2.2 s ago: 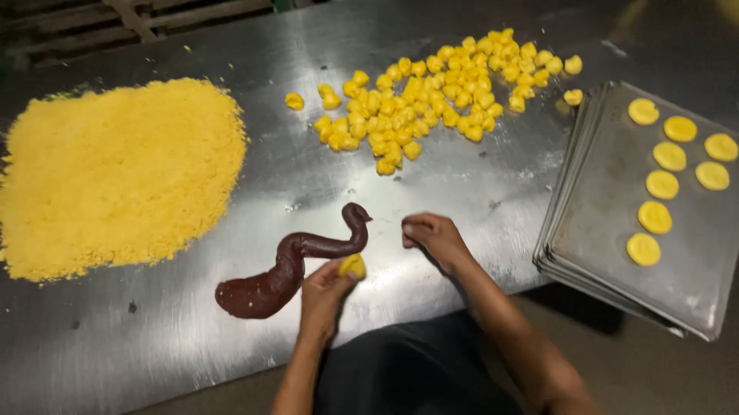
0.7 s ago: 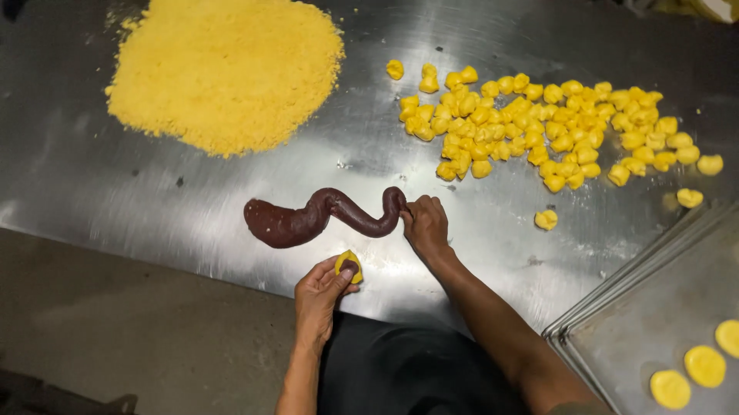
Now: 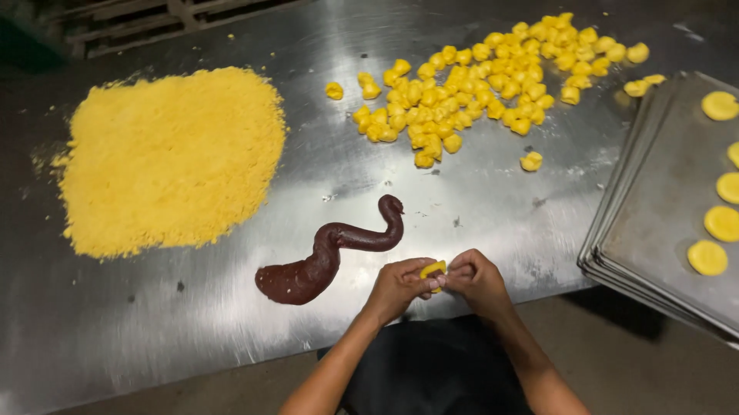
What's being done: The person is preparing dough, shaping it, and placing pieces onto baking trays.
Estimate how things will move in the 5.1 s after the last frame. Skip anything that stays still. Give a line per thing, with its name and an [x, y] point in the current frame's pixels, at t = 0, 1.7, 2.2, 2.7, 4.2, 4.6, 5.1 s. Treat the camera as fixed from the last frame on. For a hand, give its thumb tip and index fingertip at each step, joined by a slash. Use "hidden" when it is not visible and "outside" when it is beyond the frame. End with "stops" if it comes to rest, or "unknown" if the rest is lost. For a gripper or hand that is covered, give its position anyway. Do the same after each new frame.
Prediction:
yellow dough piece: [434, 273] hidden [453, 266] [503, 262] [509, 246] [514, 252] [518, 253]
small lump of brown filling: [436, 274] hidden [453, 266] hidden hidden hidden hidden
left hand: [436, 282]/[438, 262] [48, 208]/[29, 201] [450, 265]/[455, 255] [506, 257]/[500, 250] [504, 263]/[498, 228] [378, 298]/[379, 280] [372, 302]/[372, 287]

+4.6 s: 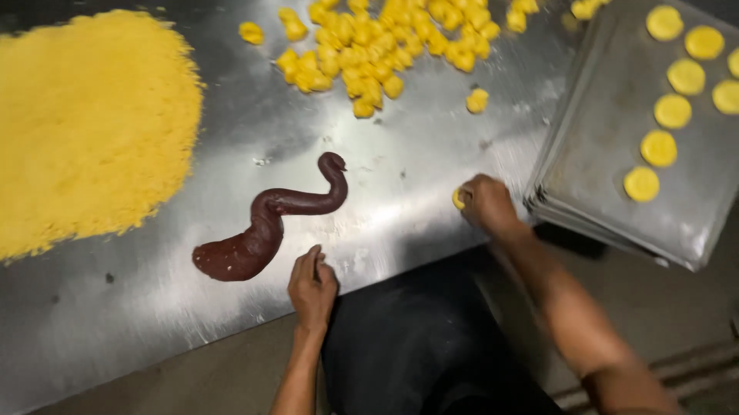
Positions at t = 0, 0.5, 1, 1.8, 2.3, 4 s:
dark brown filling rope: [267, 210] [267, 210] [267, 210] [267, 210] [267, 210] [285, 206]
yellow dough piece: [460, 198] [463, 198] [467, 199] [661, 48] [645, 45] hidden
yellow dough piece: [477, 100] [477, 100] [477, 100] [461, 188] [424, 220] [292, 273]
left hand: [322, 262]/[320, 244] [316, 267]/[314, 252] [393, 193]/[390, 182] [479, 189]/[466, 176] [438, 216]/[430, 210] [278, 278]/[286, 265]
right hand: [464, 196]/[463, 192] [437, 161]/[466, 131] [471, 201]/[477, 187] [653, 60]/[664, 40] [625, 68]/[649, 41] [391, 185]/[390, 166]

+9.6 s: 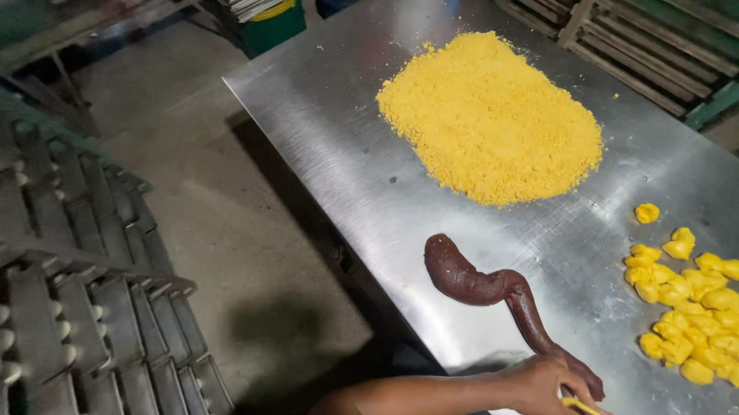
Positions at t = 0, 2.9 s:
left hand: outside/[585, 407] [383, 238]/[377, 221]

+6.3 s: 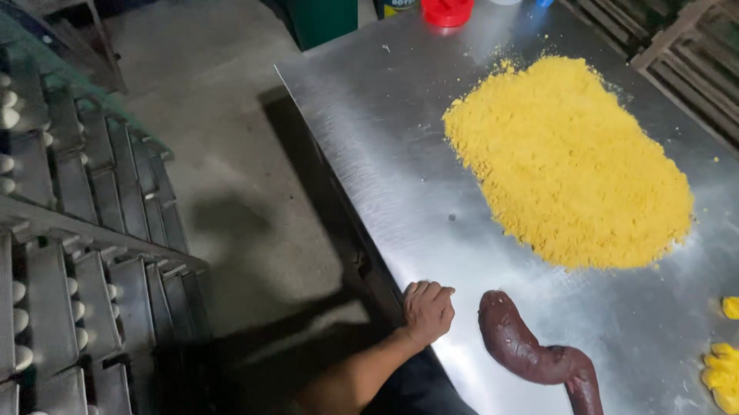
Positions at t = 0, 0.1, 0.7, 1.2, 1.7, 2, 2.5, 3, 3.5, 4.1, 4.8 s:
left hand: [449, 297]/[452, 289] [449, 297]/[453, 289] [452, 297]/[457, 288] [450, 297]/[450, 298] [444, 294]/[451, 287] [450, 300]/[456, 291] outside outside outside outside outside

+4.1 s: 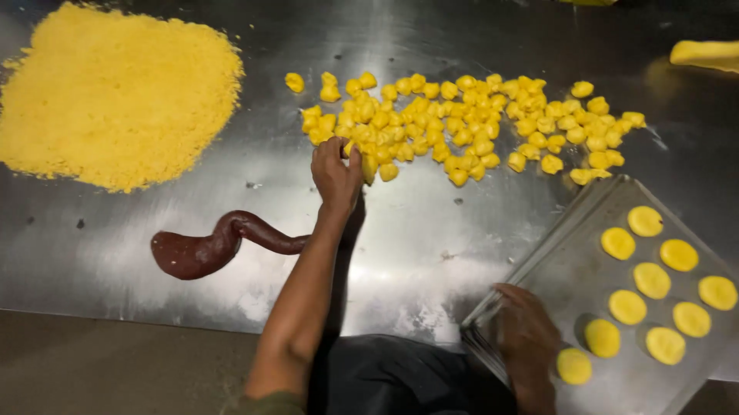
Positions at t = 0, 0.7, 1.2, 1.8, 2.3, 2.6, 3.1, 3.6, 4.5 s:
yellow dough piece: [348, 149] [232, 307] [339, 251] [400, 267] [389, 279] [394, 281] [400, 284] [463, 279] [614, 267]
yellow dough piece: hidden [356, 177] [356, 177] [356, 177] [356, 177] [356, 177] [356, 177] [356, 177] [362, 250]
small lump of brown filling: hidden hidden [354, 272] [398, 268] hidden hidden hidden hidden hidden
left hand: [353, 152]/[343, 146] [222, 309]/[226, 296] [326, 271]/[330, 249] [398, 268]/[399, 257] [380, 290]/[386, 277] [369, 306]/[386, 271] [260, 303]/[272, 288] [308, 240]/[308, 235] [368, 251]/[367, 238]
right hand: [505, 298]/[501, 287] [320, 251]/[321, 239] [358, 277]/[355, 263] [405, 276]/[407, 258] [394, 289]/[388, 270] [389, 292]/[391, 268] [402, 267]/[419, 252] [398, 245]/[422, 235] [597, 279]/[607, 263]

